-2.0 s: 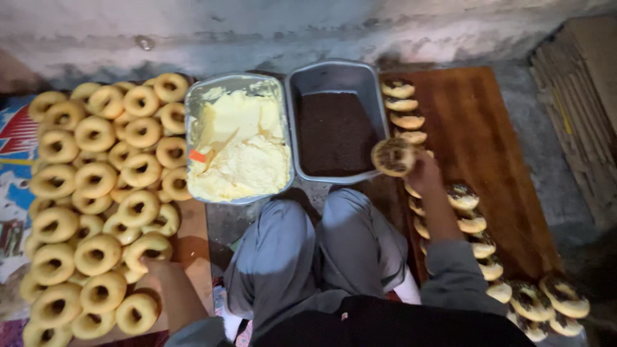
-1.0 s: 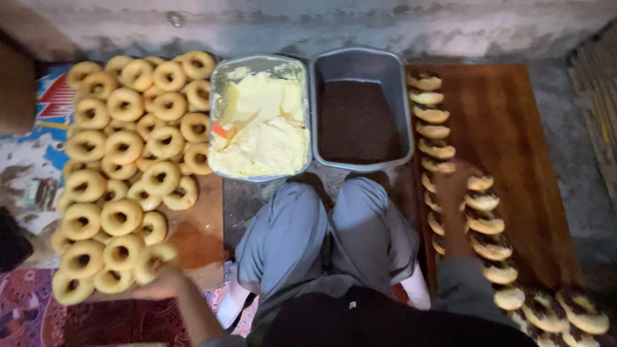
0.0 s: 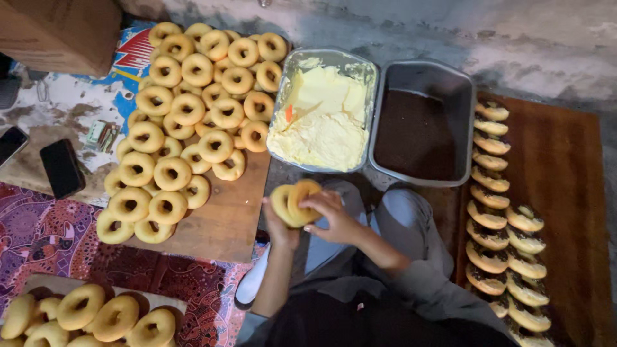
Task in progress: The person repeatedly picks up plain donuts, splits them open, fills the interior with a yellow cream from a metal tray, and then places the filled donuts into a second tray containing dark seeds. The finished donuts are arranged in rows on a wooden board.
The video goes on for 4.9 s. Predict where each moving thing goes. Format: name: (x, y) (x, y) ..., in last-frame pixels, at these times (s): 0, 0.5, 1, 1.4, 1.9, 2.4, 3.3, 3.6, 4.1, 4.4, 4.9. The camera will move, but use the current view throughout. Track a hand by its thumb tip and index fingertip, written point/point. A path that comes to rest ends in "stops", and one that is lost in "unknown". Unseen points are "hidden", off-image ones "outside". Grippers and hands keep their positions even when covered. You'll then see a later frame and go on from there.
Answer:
ring donut: (306, 200) (316, 146) (325, 149) (336, 144) (348, 165) (406, 151) (521, 195) stops
ring donut: (287, 205) (266, 202) (289, 182) (300, 179) (329, 165) (349, 185) (355, 183) (371, 189) (404, 147) (403, 148) (543, 171)
left hand: (265, 204)/(283, 195) (254, 202)/(259, 195) (269, 186)/(286, 173) (277, 182)/(295, 170) (308, 166)/(326, 158) (325, 181)/(342, 175) (329, 178)/(347, 171) (346, 179)/(364, 178) (332, 167)/(340, 171) (312, 173)/(321, 174) (235, 179)/(241, 180)
right hand: (314, 220)/(309, 201) (307, 161)/(304, 146) (317, 164)/(313, 147) (319, 161)/(319, 145) (354, 182)/(354, 162) (405, 160)/(401, 150) (539, 195)/(545, 193) (519, 189)/(526, 184) (403, 152)/(404, 141) (407, 159)/(403, 151) (551, 179)/(564, 177)

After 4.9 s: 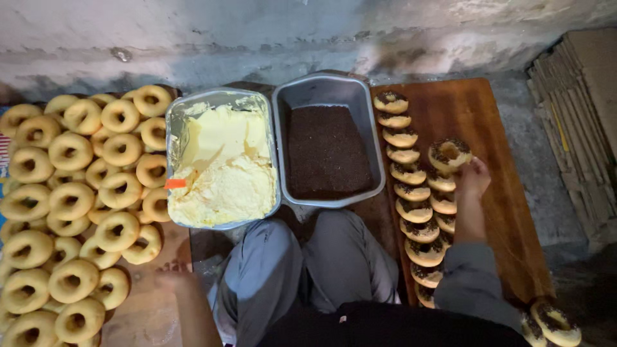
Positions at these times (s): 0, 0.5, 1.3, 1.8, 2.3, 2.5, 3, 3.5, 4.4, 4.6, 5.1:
ring donut: (449, 154) (427, 156) (436, 163) stops
pale ring donut: (143, 244) (134, 251) (153, 211) (202, 258) (214, 259) (249, 250) (236, 203) (232, 216) (264, 231) (270, 229) (306, 152)
ring donut: (158, 204) (158, 204) (149, 204) (183, 263) (206, 269) (215, 272) (212, 255) (213, 251) (259, 234) (263, 231) (271, 229)
left hand: (154, 262)/(163, 258) (128, 251)/(130, 275) (159, 214)/(134, 221) (202, 262)/(181, 272) (211, 261)/(193, 262) (202, 270)/(211, 257) (189, 258)/(205, 241) (188, 257)/(209, 239) (242, 227)/(263, 215) (250, 219)/(269, 206) (246, 223)/(267, 215)
right hand: (459, 159)/(468, 152) (440, 158)/(448, 159) (403, 186)/(415, 174) (241, 270)/(219, 245) (252, 263)/(245, 253) (252, 244)/(255, 233) (235, 226)/(222, 221) (232, 232)/(218, 221) (269, 246)/(257, 229) (281, 243)/(268, 225) (306, 163)/(302, 149)

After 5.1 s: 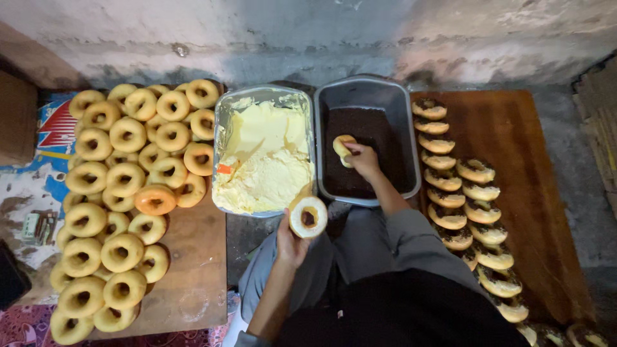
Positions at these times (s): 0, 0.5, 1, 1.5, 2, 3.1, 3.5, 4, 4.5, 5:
pale ring donut: (345, 149) (399, 165) (482, 145) (471, 154) stops
ring donut: (308, 217) (316, 216) (325, 213) (343, 215) (351, 148) (473, 125) (466, 135) stops
golden-orange ring donut: (155, 200) (155, 200) (155, 200) (155, 200) (155, 200) (155, 200) (155, 200) (154, 195) (173, 183) (275, 246)
pale ring donut: (168, 173) (168, 173) (168, 173) (168, 173) (168, 173) (168, 173) (168, 173) (168, 173) (155, 180) (301, 232)
left hand: (285, 209)/(304, 204) (294, 208)/(313, 201) (304, 203)/(323, 197) (323, 200)/(346, 198) (299, 203)/(310, 203) (187, 242)/(195, 239) (161, 250)/(169, 248) (154, 185)/(131, 212) (170, 182)/(142, 193) (276, 246)/(263, 233)
right hand: (344, 160)/(341, 146) (422, 171)/(412, 158) (496, 147)/(504, 139) (453, 152)/(451, 146) (352, 151)/(352, 140) (486, 126)/(493, 117) (480, 131)/(485, 127) (446, 166)/(451, 161) (405, 181)/(408, 173) (301, 230)/(298, 216)

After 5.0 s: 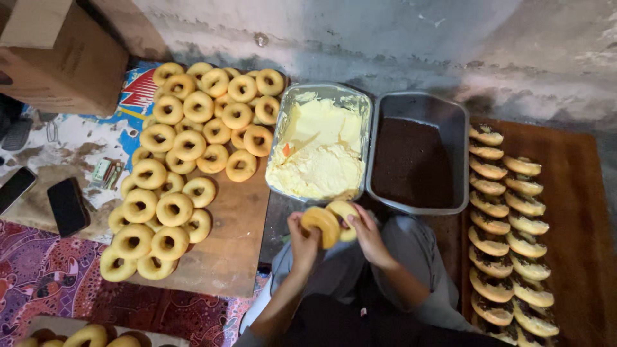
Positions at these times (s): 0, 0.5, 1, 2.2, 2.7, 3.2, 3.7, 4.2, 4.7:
golden-orange ring donut: (320, 227) (286, 216) (293, 214) (340, 210) (346, 225) (340, 225) (350, 222) (386, 198) (390, 166)
pale ring donut: (343, 220) (318, 168) (328, 171) (395, 150) (417, 169) (528, 133) (511, 135) stops
left hand: (318, 229)/(307, 214) (260, 210)/(285, 201) (267, 214)/(290, 203) (317, 197)/(338, 194) (326, 213)/(343, 212) (319, 214)/(338, 213) (330, 212)/(351, 215) (355, 201)/(367, 204) (337, 213)/(351, 212)
right hand: (345, 218)/(342, 205) (314, 188)/(309, 174) (320, 193)/(314, 182) (388, 162)/(392, 145) (431, 166)/(424, 159) (535, 142)/(546, 134) (520, 127)/(532, 125) (398, 184)/(389, 179) (396, 173)/(389, 165)

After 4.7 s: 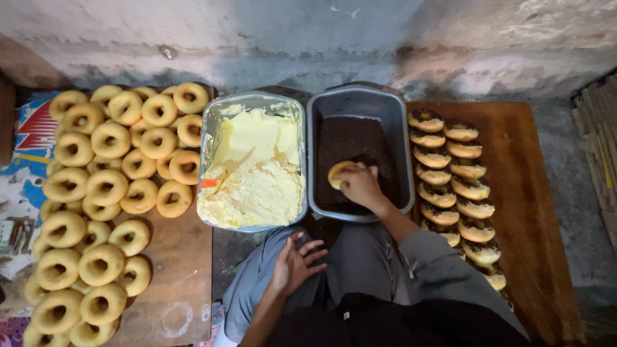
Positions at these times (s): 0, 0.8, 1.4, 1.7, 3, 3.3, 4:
golden-orange ring donut: (342, 174) (470, 109) (460, 115) stops
ring donut: (103, 304) (103, 304) (103, 304) (103, 304) (278, 246) (291, 219) (276, 185)
ring donut: (101, 265) (101, 265) (101, 265) (101, 265) (161, 274) (216, 254) (238, 242)
left hand: (287, 240)/(303, 234) (287, 230)/(306, 224) (276, 247)/(299, 241) (128, 277)/(131, 280) (179, 273)/(162, 275) (220, 256)/(206, 253) (212, 244)/(228, 232)
right hand: (348, 182)/(340, 174) (484, 108)/(493, 102) (463, 114)/(471, 108) (382, 182)/(385, 173) (267, 258)/(264, 245) (286, 231)/(284, 216) (258, 216)/(247, 205)

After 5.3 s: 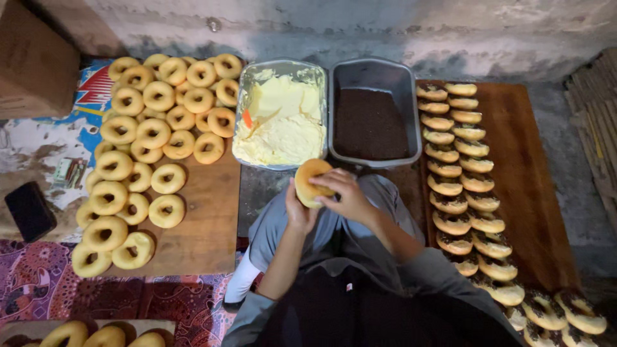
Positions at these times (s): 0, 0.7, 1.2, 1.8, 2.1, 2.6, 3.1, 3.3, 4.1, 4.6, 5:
ring donut: (315, 179) (328, 172) (360, 137) (513, 234) (566, 284) (544, 281) (547, 287) stops
ring donut: (307, 192) (300, 179) (308, 200) (301, 196) (301, 192) (302, 195) (306, 195) (310, 197) (315, 196) (323, 196) (366, 156)
gray tray of dark sprinkles: (374, 112) (374, 112) (374, 112) (374, 112) (374, 112) (374, 112) (374, 112) (378, 111) (386, 120) (379, 114) (378, 112)
left hand: (292, 181)/(310, 171) (282, 178)/(298, 168) (288, 198)/(303, 191) (283, 193)/(298, 186) (284, 191)/(298, 182) (284, 192)/(299, 184) (287, 193)/(301, 185) (290, 193)/(304, 185) (294, 193)/(310, 186) (304, 190)/(324, 186) (331, 169)/(341, 172)
right hand: (322, 193)/(320, 175) (338, 186)/(326, 167) (359, 150)/(354, 142) (529, 249)/(530, 235) (578, 298)/(593, 293) (551, 284)/(559, 276) (380, 163)/(373, 163) (371, 149)/(370, 150) (372, 171)/(372, 164) (372, 158)/(370, 158) (380, 148)/(374, 146)

